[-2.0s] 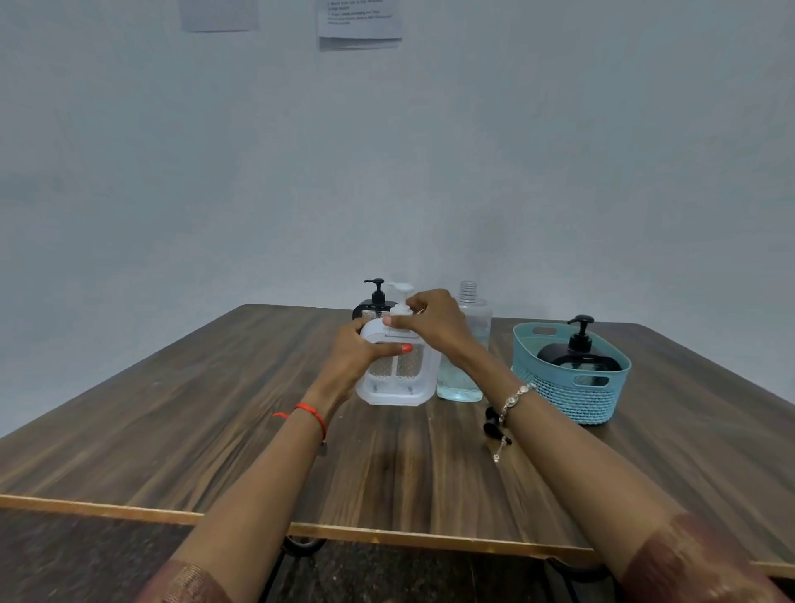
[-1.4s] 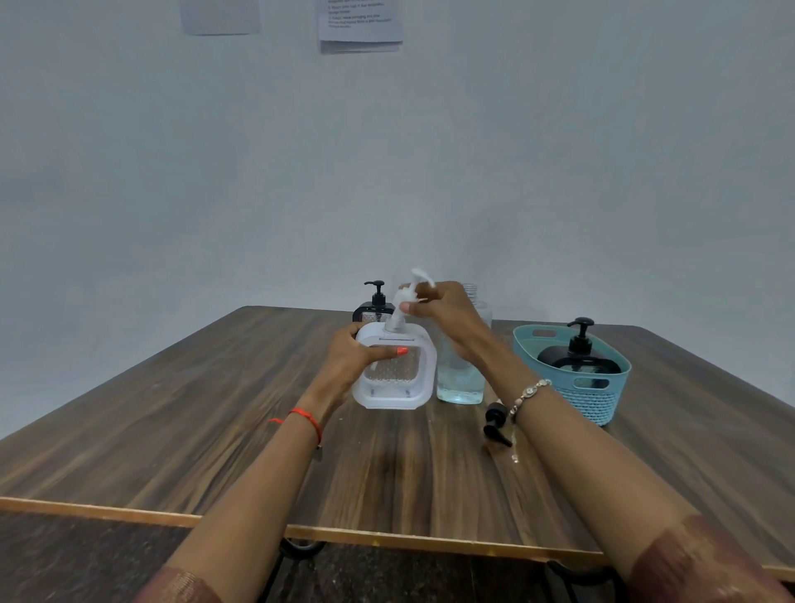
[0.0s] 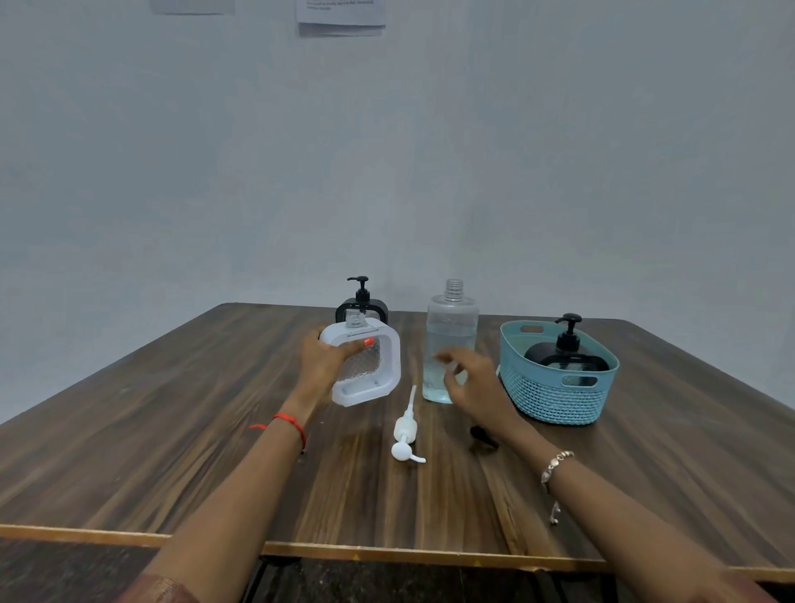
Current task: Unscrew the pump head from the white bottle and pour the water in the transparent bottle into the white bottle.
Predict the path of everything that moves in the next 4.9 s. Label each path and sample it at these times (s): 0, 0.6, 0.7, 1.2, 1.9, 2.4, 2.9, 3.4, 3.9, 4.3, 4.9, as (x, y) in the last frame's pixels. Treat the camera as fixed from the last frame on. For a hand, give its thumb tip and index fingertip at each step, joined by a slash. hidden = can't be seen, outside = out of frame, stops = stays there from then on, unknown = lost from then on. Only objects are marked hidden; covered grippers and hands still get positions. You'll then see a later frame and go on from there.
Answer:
white square bottle: (363, 362) (373, 349) (373, 350) (365, 336) (379, 343) (389, 348) (388, 355) (385, 359) stops
tall transparent bottle: (450, 347) (446, 349) (445, 349) (452, 320) (477, 326) (488, 325) stops
left hand: (370, 340)/(350, 329) (375, 337)/(359, 320) (378, 337)/(360, 320) (378, 326)/(346, 307) (400, 331)/(365, 311) (411, 334)/(378, 316) (410, 340)/(373, 322) (407, 343)/(370, 326) (405, 346)/(365, 326) stops
right hand: (447, 371)/(436, 355) (423, 344)/(450, 317) (423, 344)/(455, 316) (426, 329)/(444, 272) (454, 334)/(447, 278) (471, 335)/(450, 283) (473, 332)/(447, 283) (470, 334)/(443, 285) stops

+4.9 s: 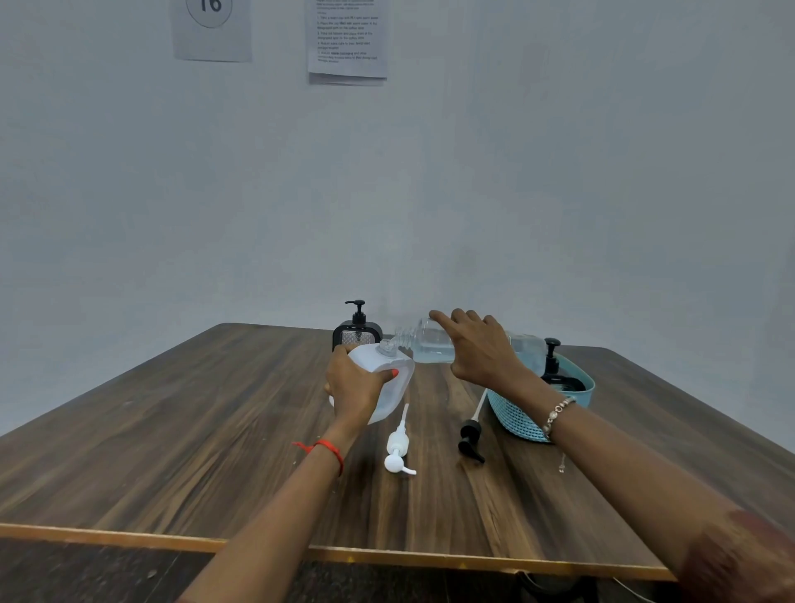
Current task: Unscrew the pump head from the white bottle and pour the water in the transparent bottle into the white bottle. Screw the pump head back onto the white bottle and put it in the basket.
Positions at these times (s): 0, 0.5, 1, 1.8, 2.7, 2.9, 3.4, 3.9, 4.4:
white square bottle: (379, 379) (380, 381) (379, 383) (380, 377) (363, 373) (359, 372) (369, 375) (399, 376) (405, 378)
white pump head: (397, 444) (397, 444) (397, 444) (397, 444) (397, 444) (397, 444) (428, 293) (420, 279) (409, 330)
tall transparent bottle: (472, 344) (474, 347) (473, 348) (447, 347) stops
left hand: (399, 369)/(363, 349) (400, 369)/(363, 350) (401, 370)/(365, 351) (394, 362)/(363, 346) (369, 356)/(348, 341) (366, 357)/(346, 342) (377, 362)/(357, 345) (407, 362)/(388, 341) (415, 364)/(397, 343)
right hand: (457, 353)/(432, 310) (457, 355)/(432, 310) (456, 356)/(433, 311) (427, 350)/(438, 304) (433, 334)/(472, 289) (405, 422)/(382, 402) (420, 300)/(414, 285) (411, 281)/(410, 274) (399, 320)/(405, 331)

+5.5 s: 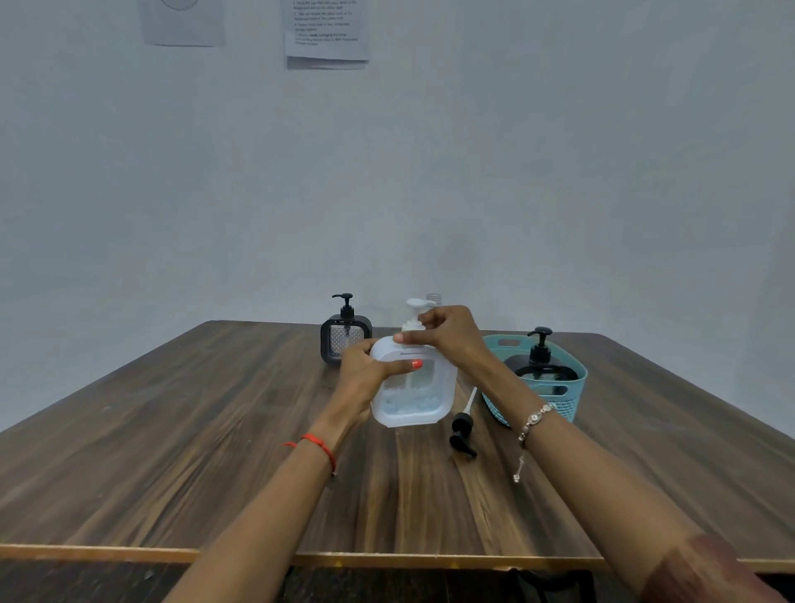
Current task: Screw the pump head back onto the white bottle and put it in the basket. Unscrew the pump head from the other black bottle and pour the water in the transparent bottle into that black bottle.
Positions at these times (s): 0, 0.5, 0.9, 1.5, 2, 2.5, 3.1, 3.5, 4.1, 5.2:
white square bottle: (414, 380) (418, 383) (424, 385) (429, 384) (465, 344) (530, 275) (524, 339) (518, 353) (522, 349) (508, 356)
white pump head: (414, 326) (421, 328) (431, 331) (436, 332) (465, 296) (534, 237) (525, 308) (521, 330) (525, 339) (525, 340)
left hand: (421, 365)/(402, 345) (428, 367)/(407, 345) (436, 371)/(416, 351) (443, 369)/(422, 347) (476, 325)/(456, 304) (539, 263)/(516, 240) (522, 326)/(509, 310) (518, 348)/(511, 347) (515, 349)/(506, 370) (344, 333)/(334, 329)
right hand: (392, 334)/(411, 330) (401, 343)/(413, 332) (406, 335)/(422, 346) (418, 342)/(426, 330) (469, 320)/(470, 298) (553, 269)/(552, 240) (545, 333)/(536, 310) (545, 353)/(533, 348) (557, 346)/(551, 359) (360, 340)/(384, 320)

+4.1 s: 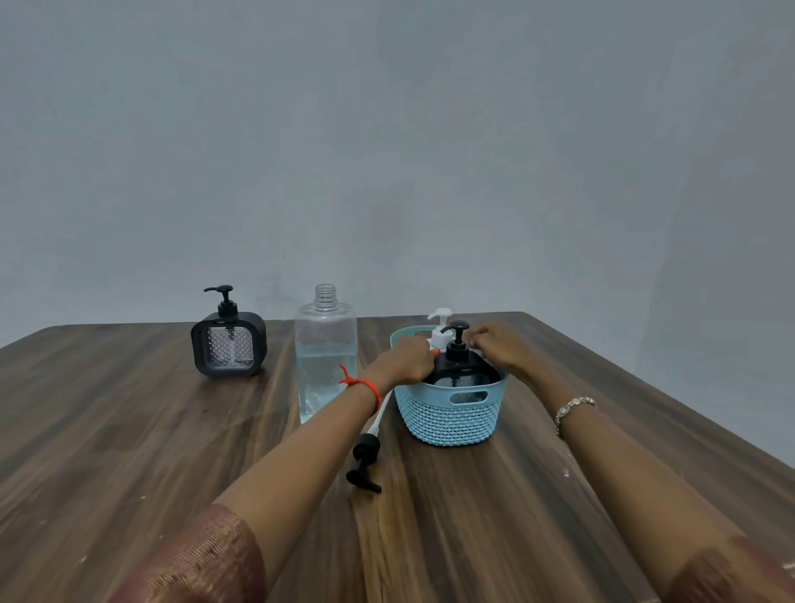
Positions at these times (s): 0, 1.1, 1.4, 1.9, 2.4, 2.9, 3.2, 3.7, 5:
black square bottle: (230, 344) (230, 344) (228, 342) (222, 346) (209, 379) (211, 433) (220, 428) (222, 415) (158, 407)
black pump head: (226, 307) (226, 307) (224, 306) (221, 301) (194, 322) (192, 362) (205, 360) (211, 347) (231, 473)
left hand: (429, 347)/(418, 374) (210, 341)/(201, 335) (229, 342)/(213, 333) (214, 340)/(202, 330) (205, 375)/(195, 346) (192, 429)/(200, 394) (210, 423)/(205, 387) (216, 412)/(207, 376) (155, 398)/(130, 372)
right hand: (476, 340)/(469, 357) (235, 348)/(271, 318) (232, 346)/(267, 319) (252, 341)/(245, 326) (195, 322)/(212, 335) (185, 382)/(183, 369) (197, 363)/(200, 333) (187, 365)/(213, 344) (276, 446)/(231, 432)

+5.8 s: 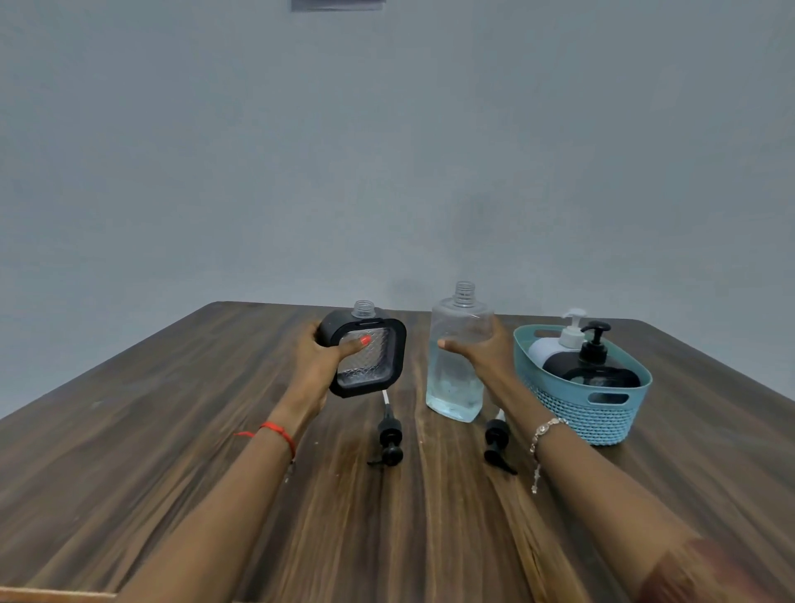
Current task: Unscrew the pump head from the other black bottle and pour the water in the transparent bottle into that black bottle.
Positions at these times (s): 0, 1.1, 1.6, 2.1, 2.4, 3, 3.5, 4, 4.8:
tall transparent bottle: (458, 357) (476, 321) (489, 320) stops
black square bottle: (364, 354) (369, 349) (375, 355) (382, 359) (383, 361) (380, 364) stops
left hand: (365, 341)/(343, 323) (387, 347)/(347, 333) (394, 353)/(356, 335) (400, 356)/(361, 337) (401, 358)/(361, 338) (399, 360)/(360, 342) (397, 357)/(356, 340) (397, 360)/(356, 343) (400, 364)/(358, 346)
right hand: (436, 343)/(466, 317) (455, 326)/(442, 273) (470, 321)/(443, 273) (475, 319)/(446, 274) (476, 321)/(445, 276) (473, 323)/(443, 278) stops

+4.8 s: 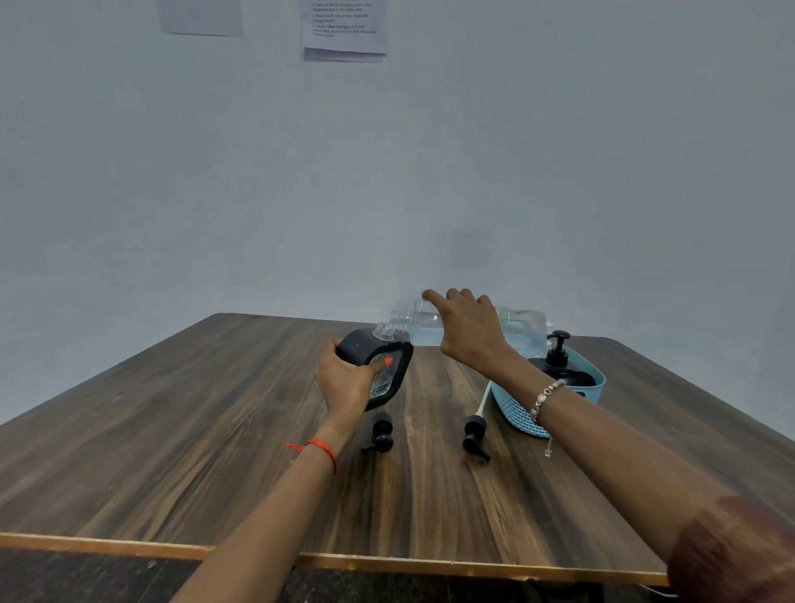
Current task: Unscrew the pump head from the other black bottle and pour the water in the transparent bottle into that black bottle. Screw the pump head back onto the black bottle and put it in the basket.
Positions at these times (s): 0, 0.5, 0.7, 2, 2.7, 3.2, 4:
tall transparent bottle: (471, 326) (470, 329) (469, 330) (434, 369) stops
black square bottle: (375, 366) (374, 368) (372, 366) (345, 370) (341, 360) (388, 356) (399, 355)
black pump head: (383, 425) (383, 425) (383, 425) (383, 425) (407, 313) (408, 261) (399, 298)
left hand: (392, 362)/(357, 347) (392, 363)/(356, 350) (389, 361)/(354, 348) (354, 359)/(326, 346) (349, 350)/(321, 337) (392, 349)/(367, 327) (400, 341)/(380, 319)
right hand: (453, 328)/(425, 290) (452, 330)/(425, 292) (450, 330)/(426, 291) (424, 334)/(461, 286) (396, 325)/(392, 313) (397, 265)/(397, 261) (398, 297)/(403, 282)

